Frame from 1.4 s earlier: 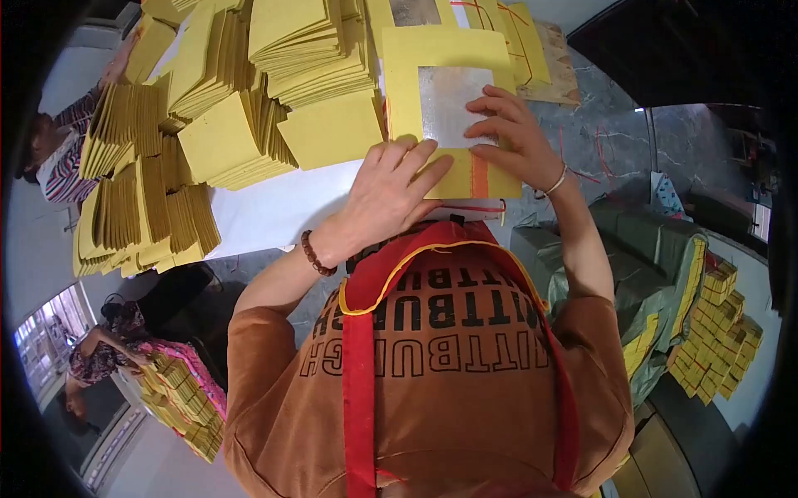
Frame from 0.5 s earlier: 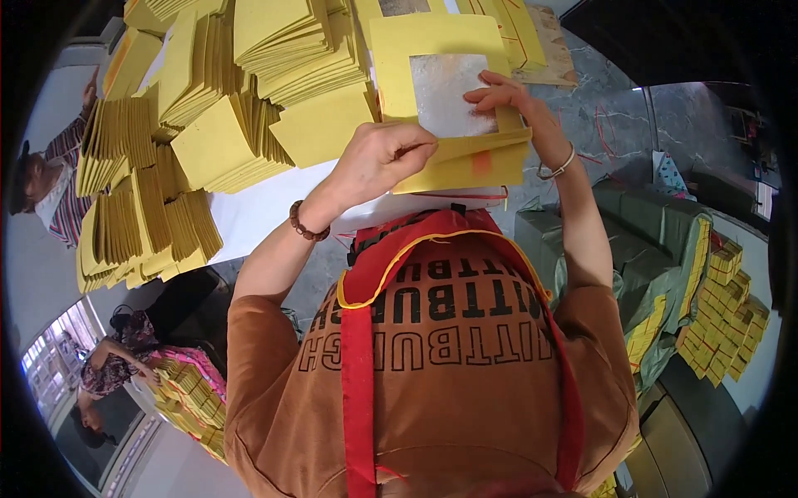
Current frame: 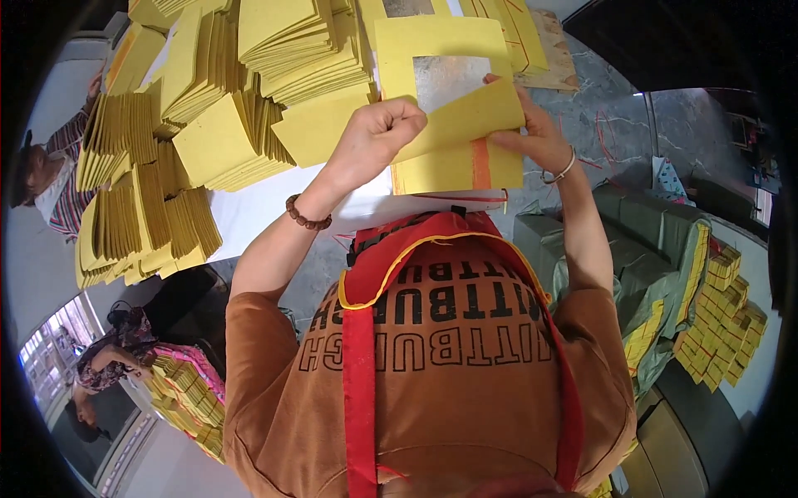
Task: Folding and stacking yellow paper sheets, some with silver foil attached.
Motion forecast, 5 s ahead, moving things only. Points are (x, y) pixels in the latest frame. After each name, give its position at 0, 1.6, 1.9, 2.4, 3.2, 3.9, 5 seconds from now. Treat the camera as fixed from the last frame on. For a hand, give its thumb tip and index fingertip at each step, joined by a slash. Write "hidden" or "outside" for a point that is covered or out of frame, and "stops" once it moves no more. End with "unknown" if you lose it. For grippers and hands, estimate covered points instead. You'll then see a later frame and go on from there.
yellow foil paper sheets: (451, 106) (445, 92) (444, 91) (445, 90) (443, 89) (324, 212) (326, 201)
left hand: (418, 120)/(420, 132) (399, 90)/(396, 94) (394, 88)/(390, 97) (469, 128)/(473, 76) (454, 131)/(468, 96) (319, 234)/(323, 203) (370, 153)/(364, 130)
right hand: (506, 122)/(484, 100) (490, 114)/(487, 95) (492, 114)/(489, 95) (491, 119)/(491, 100) (475, 134)/(484, 86) (538, 98)/(526, 73) (534, 107)/(526, 85)

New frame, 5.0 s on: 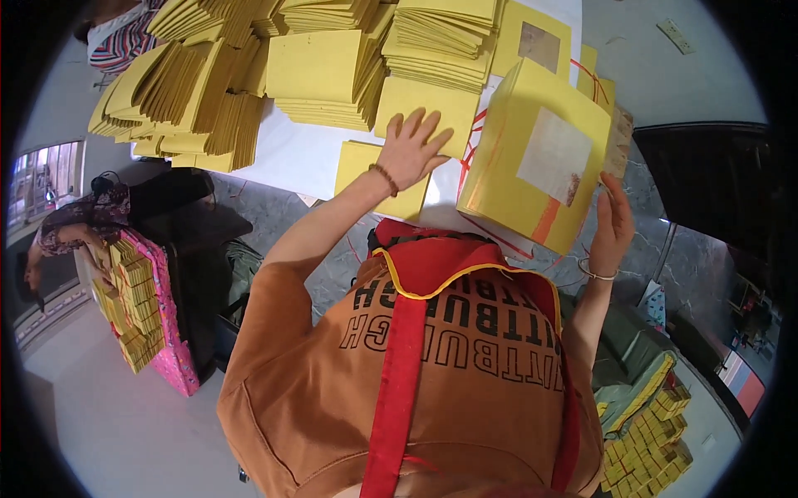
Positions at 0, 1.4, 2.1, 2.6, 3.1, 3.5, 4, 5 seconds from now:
yellow foil paper sheets: (379, 178) (386, 178) (428, 121) (431, 121) (426, 119) (429, 115) (439, 99) (423, 115)
folded yellow paper sheets: (425, 116) (425, 116) (425, 116) hidden hidden hidden (444, 105) hidden
left hand: (441, 158)/(447, 135) (370, 206)/(386, 176) (416, 134)/(437, 108) (405, 142)/(427, 114) (414, 139)/(436, 117) (416, 144)/(438, 122) (411, 129)/(421, 90) (421, 141)/(436, 128)
right hand: (602, 197)/(604, 176) (593, 193)/(596, 176) (587, 194)/(589, 175) (586, 194)/(589, 175) (582, 194)/(584, 176) (582, 192)/(585, 174) (581, 193)/(584, 175) (575, 192)/(577, 175)

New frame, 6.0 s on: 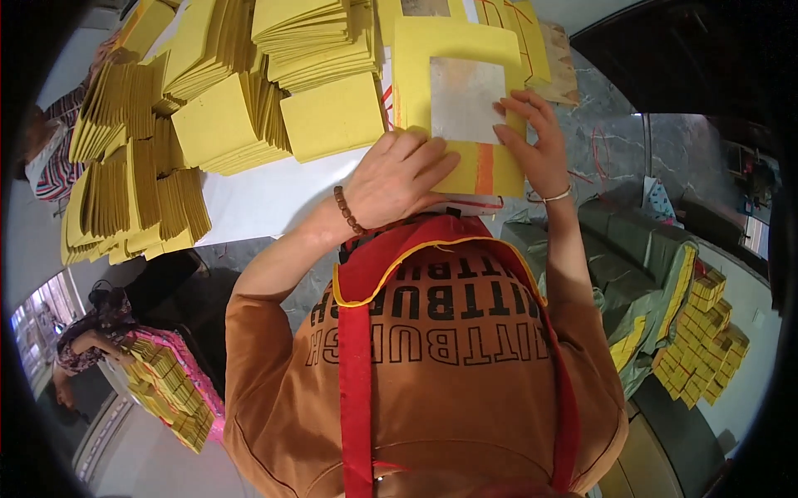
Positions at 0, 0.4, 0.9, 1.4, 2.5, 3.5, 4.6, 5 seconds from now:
left hand: (436, 194)/(452, 157) (438, 178)/(449, 165) (440, 157)/(441, 152) (437, 145)/(439, 147) (438, 143)/(437, 145) (408, 125)/(406, 123) (406, 105)/(383, 66) (466, 144)/(472, 95)
right hand: (502, 130)/(503, 107) (529, 140)/(491, 149) (533, 134)/(488, 144) (494, 179)/(486, 144) (505, 171)/(486, 135) (500, 138)/(505, 110) stops

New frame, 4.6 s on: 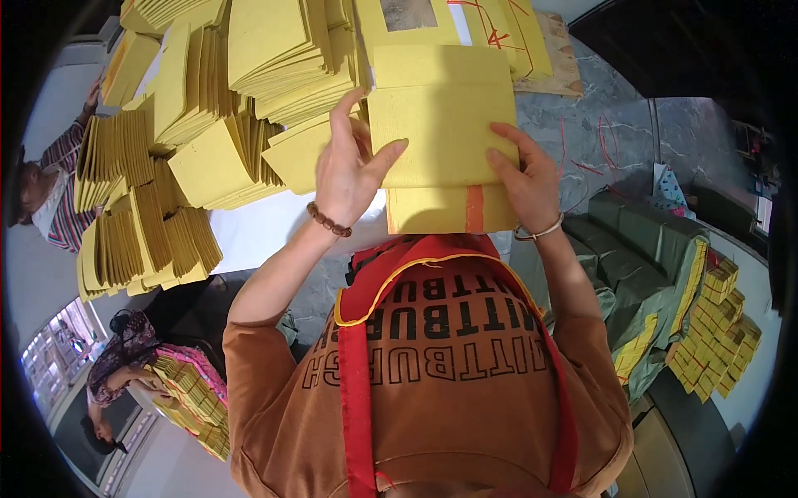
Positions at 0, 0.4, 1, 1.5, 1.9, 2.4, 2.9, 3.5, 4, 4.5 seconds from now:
yellow foil paper sheets: (444, 136) (445, 132) (397, 150) (227, 264) (291, 184) (301, 173) (296, 169) (302, 173) stops
left hand: (393, 141)/(365, 100) (459, 174)/(461, 121) (461, 170)/(473, 127) (293, 217)/(291, 175) (336, 170)/(344, 139) (368, 168)/(353, 131) (350, 167)/(370, 134) (362, 175)/(355, 143) (411, 171)/(401, 129) (437, 220)/(441, 198)
right hand: (491, 153)/(493, 129) (489, 160)/(497, 128) (482, 157)/(482, 106) (556, 135)/(520, 106) (526, 141)/(496, 131) (506, 149)/(495, 132) (498, 154)/(492, 135) (492, 159)/(487, 138) (503, 163)/(497, 143) (511, 152)/(485, 150)

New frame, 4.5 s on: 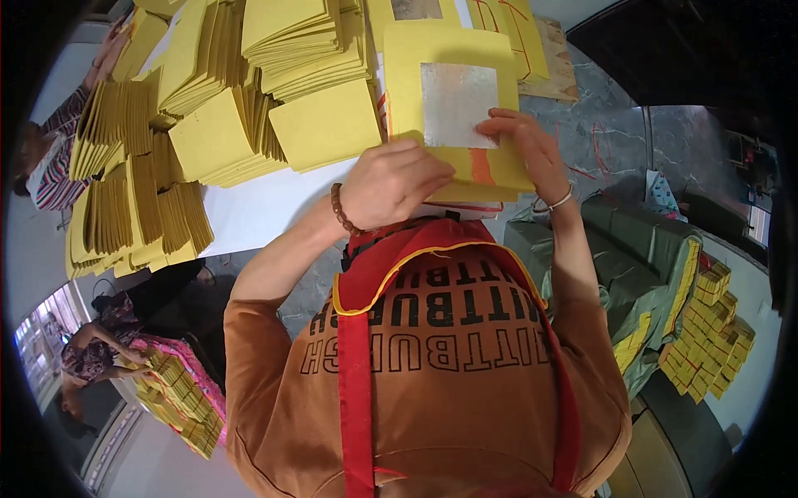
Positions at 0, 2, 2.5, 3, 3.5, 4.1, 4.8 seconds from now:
yellow foil paper sheets: (455, 108) (458, 135) (456, 94) (452, 95) (449, 96) (376, 30) (184, 176)
left hand: (440, 190)/(445, 169) (406, 165)/(413, 145) (412, 99)/(414, 98) (408, 101)/(397, 87) (458, 156)/(474, 102) (358, 30)/(374, 13) (175, 215)/(169, 195)
right hand: (514, 127)/(488, 128) (501, 165)/(493, 148) (499, 123)/(504, 91) (498, 116)/(501, 90) (501, 123)/(509, 85) (403, 245)/(377, 242) (403, 217)/(393, 202)

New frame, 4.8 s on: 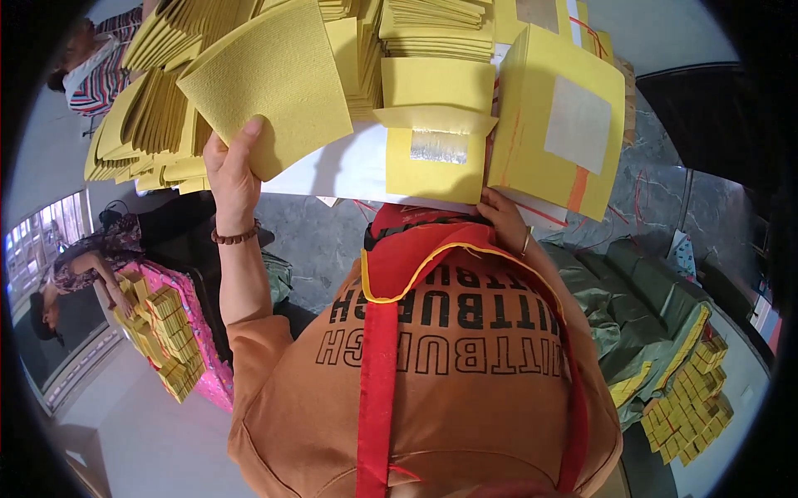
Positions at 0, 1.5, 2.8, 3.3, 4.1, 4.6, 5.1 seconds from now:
yellow foil paper sheets: (272, 90) (441, 88) (441, 90) (457, 81) stops
left hand: (250, 128)/(247, 106) (436, 114)/(451, 91) (443, 130)/(452, 91) (517, 193)/(544, 163) (525, 138)/(518, 136) (519, 132)/(515, 137) (535, 165)/(551, 130)
right hand: (475, 205)/(466, 187) (437, 156)/(441, 129) (520, 255)/(507, 202) (578, 162)/(576, 144) (634, 169)/(584, 140) (605, 191)/(589, 132) (593, 161)/(588, 137)

